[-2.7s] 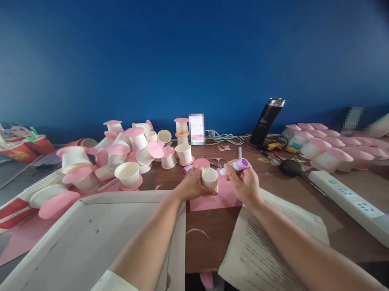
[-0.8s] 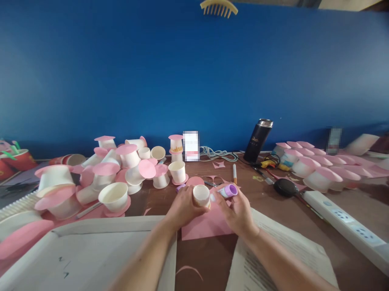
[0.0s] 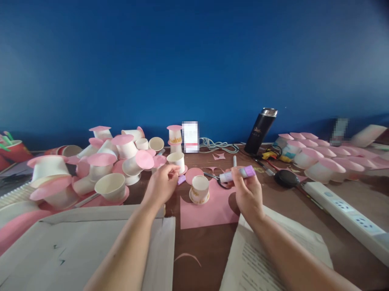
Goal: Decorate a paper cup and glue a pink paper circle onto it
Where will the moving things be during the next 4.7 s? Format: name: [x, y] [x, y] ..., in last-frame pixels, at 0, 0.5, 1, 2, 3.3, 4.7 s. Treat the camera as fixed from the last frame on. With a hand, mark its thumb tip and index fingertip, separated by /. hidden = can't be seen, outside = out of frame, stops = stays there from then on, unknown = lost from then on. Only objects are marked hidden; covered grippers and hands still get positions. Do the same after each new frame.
purple glue stick: [238, 174] [237, 174] [235, 176] [231, 178] [255, 166] [259, 166]
purple glue stick cap: [181, 179] [181, 180] [197, 171] [201, 178] [243, 158] [248, 159]
left hand: [178, 175]/[182, 169] [182, 180]/[180, 179] [199, 173]/[198, 166] [205, 183]/[203, 173] [198, 179]/[193, 168] [203, 202]/[202, 181]
right hand: [235, 169]/[232, 170] [235, 168]/[230, 169] [234, 178]/[230, 167] [226, 181]/[224, 171] [263, 165]/[260, 165] [208, 177]/[201, 175]

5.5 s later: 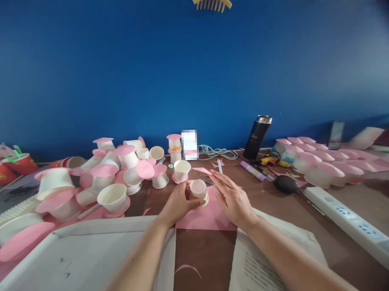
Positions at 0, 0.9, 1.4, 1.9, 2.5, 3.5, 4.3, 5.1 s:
white paper cup with orange print: [198, 192] [198, 201] stops
pink paper circle: [202, 171] [197, 178] [201, 186] [201, 188] [199, 188] stops
left hand: [202, 199]/[195, 184] [187, 181]/[185, 186] [191, 185]/[190, 190] [191, 186]/[190, 191] [192, 185]/[191, 193] [193, 186]/[193, 190] [196, 187]/[197, 177] [194, 188]/[197, 179]
right hand: [219, 189]/[209, 173] [222, 180]/[217, 176] [213, 184]/[217, 194] [210, 186]/[215, 194] [208, 186]/[213, 196] [205, 187]/[213, 193] [202, 189]/[197, 178] [199, 191]/[197, 180]

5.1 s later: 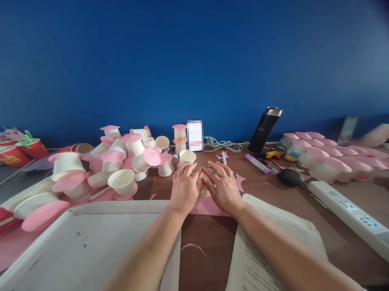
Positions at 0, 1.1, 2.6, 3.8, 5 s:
pink paper circle: [202, 175] [203, 175] [204, 177] [210, 172] [202, 175]
left hand: [201, 176]/[203, 168] [200, 176]/[204, 167] [193, 168]/[194, 161] [214, 183]/[211, 170] [214, 185]/[211, 180]
right hand: [205, 179]/[203, 169] [206, 180]/[206, 166] [201, 193]/[214, 165] [208, 188]/[213, 169] [206, 195]/[208, 172]

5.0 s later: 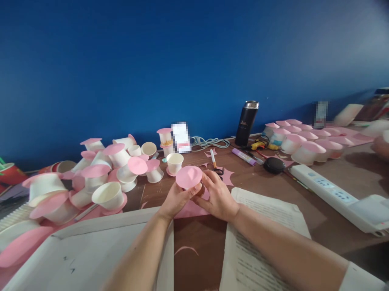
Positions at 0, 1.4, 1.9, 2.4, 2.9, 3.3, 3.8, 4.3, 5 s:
pink paper circle: [189, 176] [186, 175] [187, 176] [190, 178] [193, 181] [195, 183] [195, 182] [193, 177] [187, 174]
left hand: [199, 184]/[198, 180] [197, 183]/[193, 171] [198, 183]/[193, 171] [200, 186]/[193, 170] [202, 190]/[197, 172] [202, 191]/[200, 175] [201, 188]/[199, 174] [199, 185]/[197, 175] [195, 180]/[191, 171]
right hand: [193, 196]/[193, 173] [195, 193]/[194, 167] [203, 189]/[197, 166] [210, 188]/[195, 167] [214, 184]/[195, 169] [213, 183]/[193, 171] [206, 183]/[188, 175] [204, 187]/[184, 181] [204, 186]/[187, 175]

